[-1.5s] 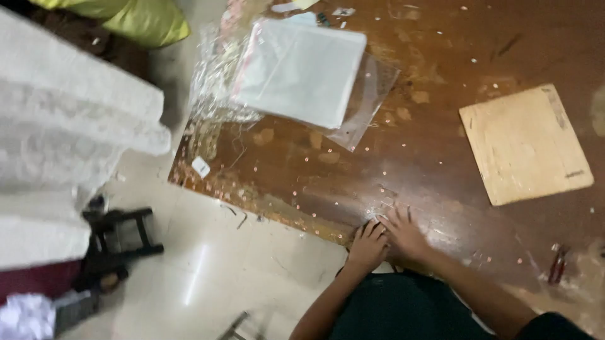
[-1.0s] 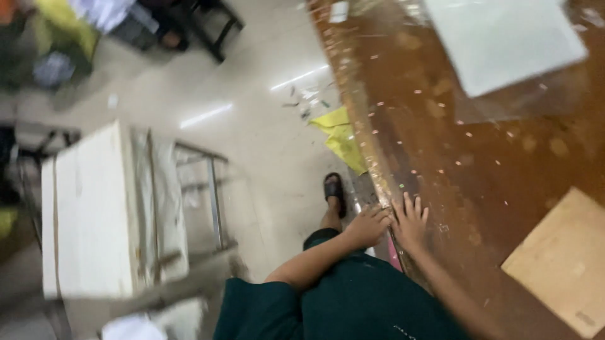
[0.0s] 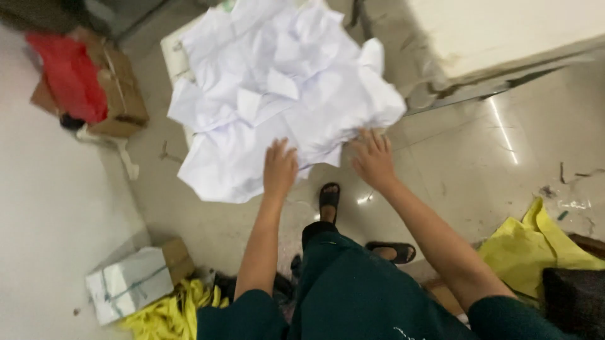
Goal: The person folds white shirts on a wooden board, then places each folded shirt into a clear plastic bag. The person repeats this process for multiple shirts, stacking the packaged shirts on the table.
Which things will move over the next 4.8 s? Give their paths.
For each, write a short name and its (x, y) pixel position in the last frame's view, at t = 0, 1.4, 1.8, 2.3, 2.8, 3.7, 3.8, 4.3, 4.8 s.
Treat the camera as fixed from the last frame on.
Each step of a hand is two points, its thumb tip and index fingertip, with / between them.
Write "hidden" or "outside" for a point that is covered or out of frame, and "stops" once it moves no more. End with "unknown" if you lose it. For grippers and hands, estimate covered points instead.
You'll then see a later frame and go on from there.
white short-sleeved shirt: (284, 104) (479, 169) (486, 335) outside outside outside outside outside outside
left hand: (295, 159)/(294, 151) (448, 129)/(451, 127) (534, 279)/(530, 273) outside outside outside outside outside outside
right hand: (352, 158)/(351, 141) (530, 260)/(537, 258) outside outside outside outside outside outside outside

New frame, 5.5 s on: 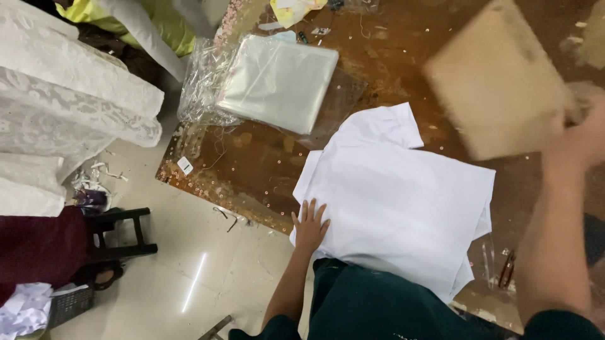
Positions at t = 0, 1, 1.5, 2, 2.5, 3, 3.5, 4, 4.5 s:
white short-sleeved shirt: (392, 200) (392, 200) (392, 200) (392, 200) (392, 209) (394, 213) (397, 198) (395, 192) (393, 190)
wooden folding board: (499, 83) (334, 191) (332, 190) (326, 178) stops
left hand: (328, 220)/(324, 204) (284, 200)/(281, 193) (282, 201)/(279, 193) (264, 217)/(261, 212) (303, 264)/(302, 257) (311, 233)/(308, 239) (322, 225)/(330, 218) (323, 213)/(329, 208) (371, 110)/(367, 98)
right hand: (563, 110)/(577, 97) (376, 246)/(388, 236) (384, 257)/(398, 249) (399, 291)/(415, 283) (424, 303)/(408, 287) (440, 295)/(444, 277) (365, 247)/(374, 236) (440, 257)/(461, 255) (461, 164)/(469, 151)

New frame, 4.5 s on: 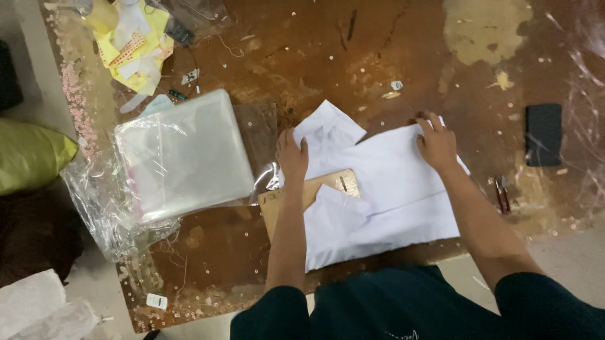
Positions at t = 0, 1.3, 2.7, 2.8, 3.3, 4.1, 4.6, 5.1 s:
white short-sleeved shirt: (373, 194) (382, 212) (352, 219) (340, 227) (326, 225) (358, 205) (354, 203) (354, 200)
wooden folding board: (304, 203) (304, 203) (304, 203) (304, 203) (280, 237) (402, 237) (398, 243) (396, 239)
left hand: (304, 140)/(292, 130) (374, 251)/(371, 229) (400, 273)/(384, 257) (359, 275)/(365, 266) (311, 293)/(303, 292) (355, 286)/(353, 276) (355, 264)/(343, 256) (351, 261)/(343, 257)
right hand: (419, 138)/(418, 121) (409, 191)/(410, 173) (377, 171)/(372, 173) (336, 187)/(332, 190) (309, 198)/(300, 186) (401, 183)/(387, 183) (405, 201)/(405, 193) (402, 192)/(406, 184)

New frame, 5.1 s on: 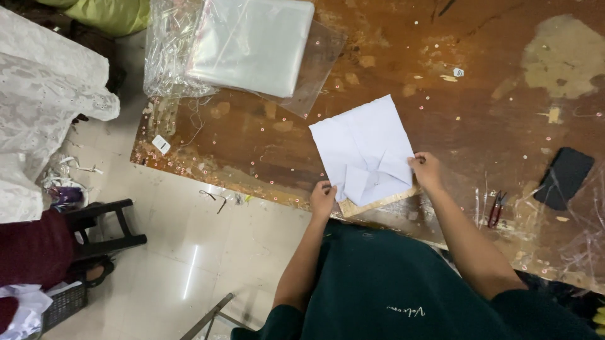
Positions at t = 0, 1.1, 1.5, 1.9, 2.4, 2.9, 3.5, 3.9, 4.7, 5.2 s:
white short-sleeved shirt: (364, 151) (369, 137) (374, 155) (374, 161) (372, 167) (386, 155) (397, 161) (421, 178) (435, 197) (442, 203)
wooden folding board: (380, 201) (443, 242) (465, 170) (468, 115) stops
clear plastic bag: (317, 69) (317, 69) (317, 69) (317, 69) (317, 69) (317, 69) (316, 64) (332, 103) (340, 146) (337, 142)
left hand: (335, 186)/(329, 183) (372, 146)/(371, 129) (389, 185)/(388, 168) (349, 184)/(331, 171) (359, 194)/(337, 183) (392, 187)/(390, 176) (333, 96)/(320, 83) (319, 150)/(315, 140) (356, 178)/(351, 172) (397, 167)/(390, 145)
right hand: (409, 158)/(416, 156) (500, 266)/(499, 267) (506, 209)/(507, 210) (493, 153)/(504, 154) (407, 166)/(411, 165) (384, 161)/(385, 170) (402, 164)/(405, 171) (426, 181)/(429, 189) (437, 201)/(438, 208) (441, 207)/(446, 212)

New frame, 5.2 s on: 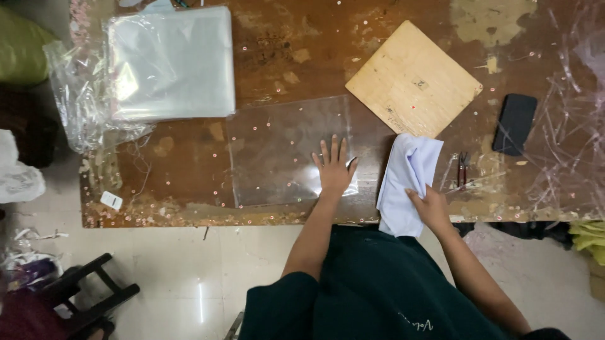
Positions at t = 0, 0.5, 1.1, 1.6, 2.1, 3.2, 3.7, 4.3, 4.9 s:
white short-sleeved shirt: (408, 184) (414, 169) (345, 177) (316, 156) (314, 163) (334, 138) (331, 135) (332, 129) (332, 129)
clear plastic bag: (291, 151) (285, 140) (315, 161) (321, 171) (319, 166) (338, 143) stops
left hand: (356, 160)/(344, 140) (337, 140)/(341, 127) (373, 191)/(379, 174) (390, 221)/(389, 187) (300, 198)/(277, 202) (318, 201)/(293, 180) (314, 201)/(295, 187) (319, 201)/(316, 191) (306, 197)/(315, 199)
right hand: (409, 190)/(414, 192) (415, 183)/(418, 175) (362, 190)/(361, 181) (313, 166)/(323, 151) (321, 228)/(309, 211) (372, 180)/(375, 173) (337, 184)/(343, 161) (326, 209)/(324, 204) (332, 216)/(332, 217)

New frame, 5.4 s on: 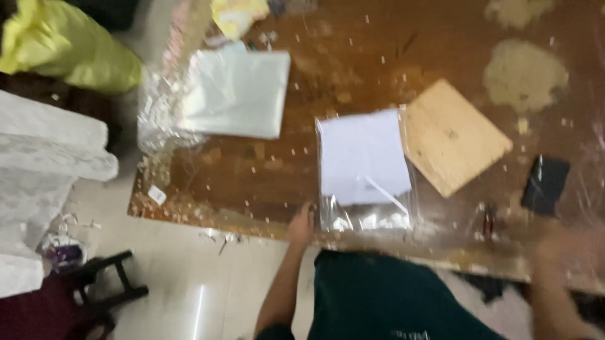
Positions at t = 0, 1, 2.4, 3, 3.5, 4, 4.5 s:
clear plastic bag: (365, 170) (364, 158) hidden hidden hidden hidden hidden
left hand: (312, 212)/(312, 202) (347, 197)/(348, 184) (339, 212)/(343, 198) (339, 214)/(336, 194) (333, 310)/(315, 301) outside outside
right hand: (542, 209)/(545, 219) (373, 198)/(370, 186) (396, 140)/(397, 129) (338, 208)/(335, 188) (332, 301)/(313, 293) outside outside

